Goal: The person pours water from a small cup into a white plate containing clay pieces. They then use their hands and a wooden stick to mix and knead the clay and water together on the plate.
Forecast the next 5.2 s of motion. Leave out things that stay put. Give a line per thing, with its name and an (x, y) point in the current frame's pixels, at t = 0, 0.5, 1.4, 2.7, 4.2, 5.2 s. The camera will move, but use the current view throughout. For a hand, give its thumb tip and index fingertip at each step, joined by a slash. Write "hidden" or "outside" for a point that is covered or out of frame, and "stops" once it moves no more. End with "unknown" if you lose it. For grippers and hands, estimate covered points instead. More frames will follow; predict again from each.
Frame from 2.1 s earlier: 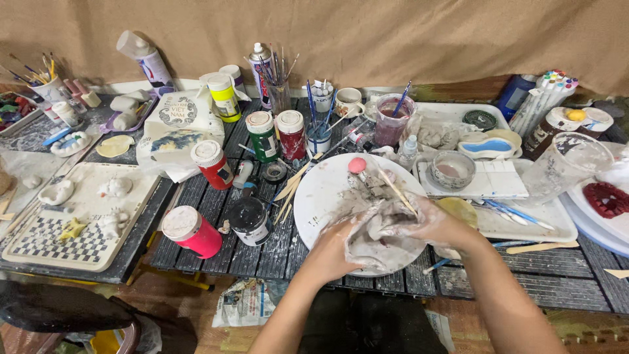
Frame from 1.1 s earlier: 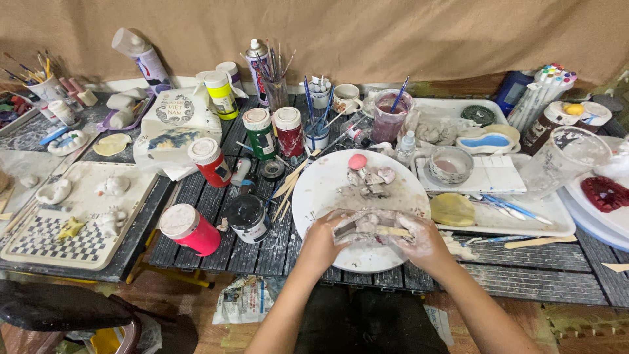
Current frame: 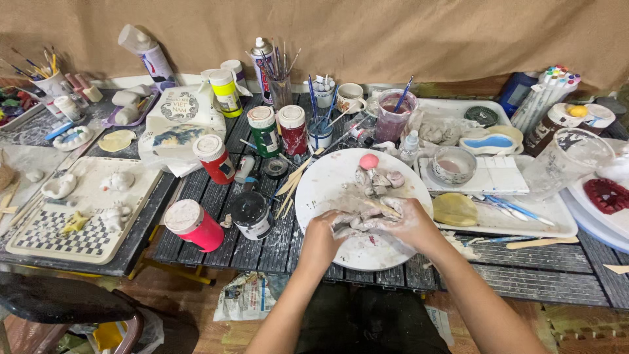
wooden sculpting stick: (385, 208) (383, 218) (379, 238) (407, 238) (394, 236) (387, 247)
left hand: (348, 236)/(346, 213) (359, 244)/(354, 217) (369, 237)/(353, 205) (372, 237)/(355, 214) (371, 244)/(355, 216) (370, 248)/(367, 205)
right hand: (374, 225)/(382, 201) (393, 217)/(391, 199) (387, 269)/(386, 252) (410, 254)/(407, 233) (405, 252)/(405, 239) (406, 279)/(396, 253)

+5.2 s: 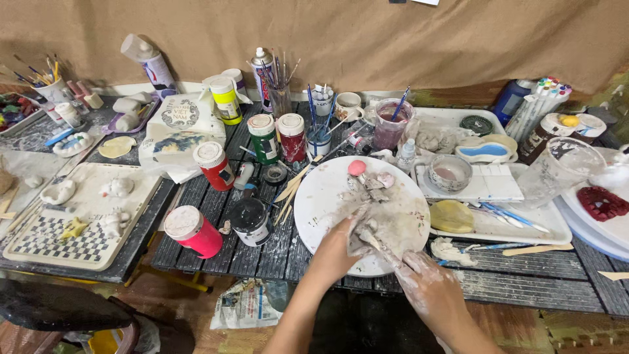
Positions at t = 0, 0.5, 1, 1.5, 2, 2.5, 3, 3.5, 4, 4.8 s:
wooden sculpting stick: (385, 252) (380, 254) (392, 234) (400, 229) (409, 224) (418, 218) (382, 244) (382, 248) stops
left hand: (368, 253)/(366, 210) (365, 251)/(368, 214) (366, 250)/(343, 201) (365, 247)/(339, 199) (364, 243)/(347, 204) (352, 245)/(350, 214) (358, 245)/(352, 217) (354, 246)/(352, 222) (356, 247)/(352, 224) (361, 244)/(354, 223)
right hand: (404, 284)/(394, 258) (403, 284)/(388, 262) (402, 246)/(397, 232) (374, 218)/(381, 223) (380, 231)/(379, 231) (423, 230)/(413, 208) (388, 265)/(388, 261) (389, 275)/(387, 261) (394, 276)/(391, 259) (397, 263)/(389, 243)

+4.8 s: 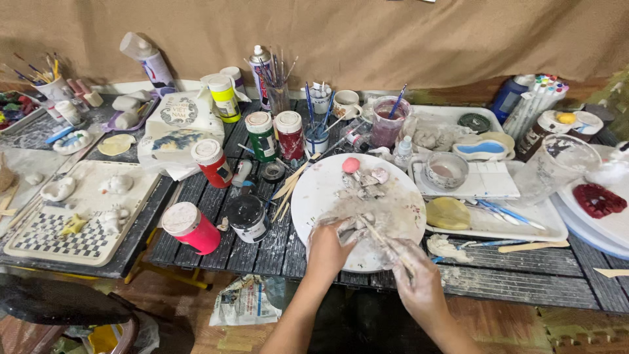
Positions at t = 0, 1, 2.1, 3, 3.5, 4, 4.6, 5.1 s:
wooden sculpting stick: (383, 242) (383, 247) (425, 214) (368, 202) (382, 231) (395, 260) (391, 257) (381, 269)
left hand: (358, 240)/(351, 219) (360, 236)/(349, 214) (358, 240)/(349, 213) (359, 240)/(351, 216) (362, 242)/(341, 202) (363, 241)/(341, 197) (363, 240)/(345, 201) (360, 238)/(345, 200)
right hand: (393, 259)/(385, 239) (386, 263)/(386, 245) (429, 226)/(423, 216) (368, 211)/(370, 184) (390, 237)/(377, 219) (407, 268)/(389, 256) (393, 271)/(392, 256) (377, 275)/(374, 260)

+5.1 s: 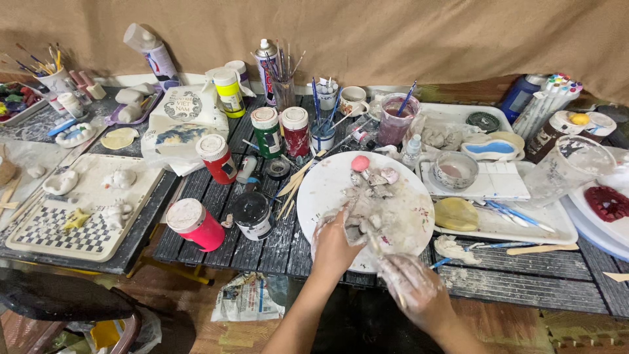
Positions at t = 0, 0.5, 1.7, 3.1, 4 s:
wooden sculpting stick: (387, 269) (463, 224) (413, 248) (409, 234) (388, 231)
left hand: (367, 238)/(352, 200) (364, 239)/(355, 208) (372, 241)/(368, 219) stops
right hand: (383, 275)/(380, 261) (465, 226)/(457, 220) (406, 252)/(404, 244) (401, 242)/(396, 225) (393, 240)/(394, 228)

